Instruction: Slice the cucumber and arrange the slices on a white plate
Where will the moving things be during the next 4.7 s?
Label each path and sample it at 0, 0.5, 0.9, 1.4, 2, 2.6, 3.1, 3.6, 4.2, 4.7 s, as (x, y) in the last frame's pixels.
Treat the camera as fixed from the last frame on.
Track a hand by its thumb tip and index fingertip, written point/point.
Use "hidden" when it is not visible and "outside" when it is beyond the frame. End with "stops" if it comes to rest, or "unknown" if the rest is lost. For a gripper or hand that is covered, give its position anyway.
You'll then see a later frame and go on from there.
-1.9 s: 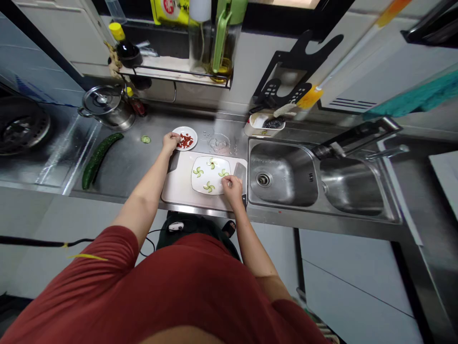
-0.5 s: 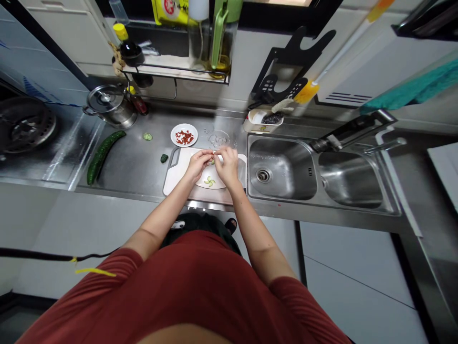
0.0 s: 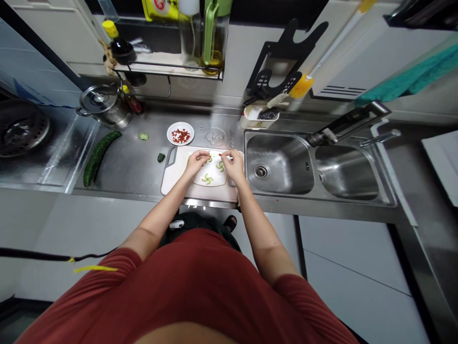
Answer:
small red chili piece: (220, 156) (222, 165) hidden hidden hidden hidden (222, 166) (222, 166) (222, 166) hidden
left hand: (209, 158)/(209, 155) (211, 170)/(215, 168) (213, 177)/(220, 175) (213, 176)/(221, 174) (214, 176)/(222, 174) (212, 164)/(215, 162) (171, 141)/(173, 138) (173, 138)/(175, 138) (175, 139)/(176, 139) (186, 131)/(184, 130)
right hand: (224, 156)/(222, 158) (225, 165)/(223, 166) (225, 165)/(223, 167) (224, 166)/(222, 167) (224, 166)/(223, 166) (225, 165)/(224, 165) (225, 172)/(224, 173) (228, 175)/(226, 175) (226, 173)/(225, 174) (222, 161)/(221, 162)

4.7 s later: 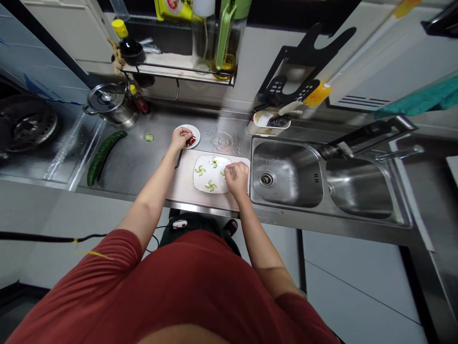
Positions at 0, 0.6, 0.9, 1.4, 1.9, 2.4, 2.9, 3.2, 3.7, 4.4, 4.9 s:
small red chili piece: hidden (210, 143) (217, 150) (217, 160) (217, 173) (211, 185) hidden hidden hidden (211, 186) (211, 186)
left hand: (192, 134)/(190, 133) (210, 145)/(209, 140) (213, 153)/(213, 145) (215, 162)/(217, 155) (207, 168)/(211, 162) (207, 182)/(209, 181) (208, 183)/(210, 182) (209, 184)/(210, 182) (209, 183)/(210, 182) (196, 160)/(195, 158) (184, 143)/(185, 141)
right hand: (227, 169)/(226, 170) (222, 152)/(220, 151) (219, 154)/(219, 152) (218, 163)/(218, 165) (219, 173)/(219, 175) (214, 184)/(213, 185) (213, 185)/(213, 186) (213, 185)/(213, 186) (213, 184)/(214, 184) (221, 186)/(220, 186) (225, 184)/(223, 184)

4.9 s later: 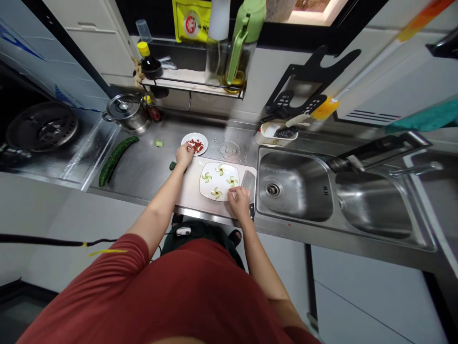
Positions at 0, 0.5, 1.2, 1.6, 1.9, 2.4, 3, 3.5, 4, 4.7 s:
small red chili piece: hidden hidden hidden (208, 142) (213, 145) (217, 159) (213, 167) (208, 176) stops
left hand: (192, 150)/(193, 148) (199, 145)/(202, 144) (202, 144)/(202, 145) (208, 142)/(206, 142) (213, 148)/(208, 143) (216, 162)/(214, 153) (213, 170)/(212, 160) (200, 174)/(200, 167) stops
right hand: (230, 192)/(229, 192) (233, 192)/(231, 192) (233, 192)/(231, 192) (228, 188)/(226, 189) (228, 177)/(227, 178) (219, 161)/(219, 160) (215, 167)/(214, 169) (210, 177)/(210, 178) stops

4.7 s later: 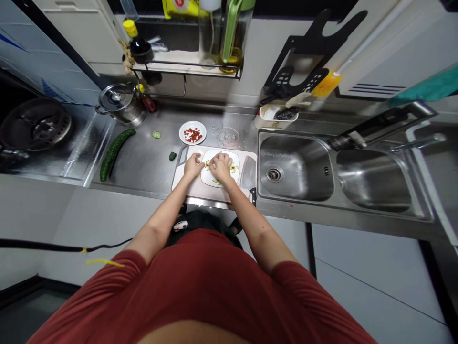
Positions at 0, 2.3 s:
left hand: (204, 164)/(200, 156) (203, 179)/(201, 173)
right hand: (211, 163)/(211, 164) (231, 185)/(235, 179)

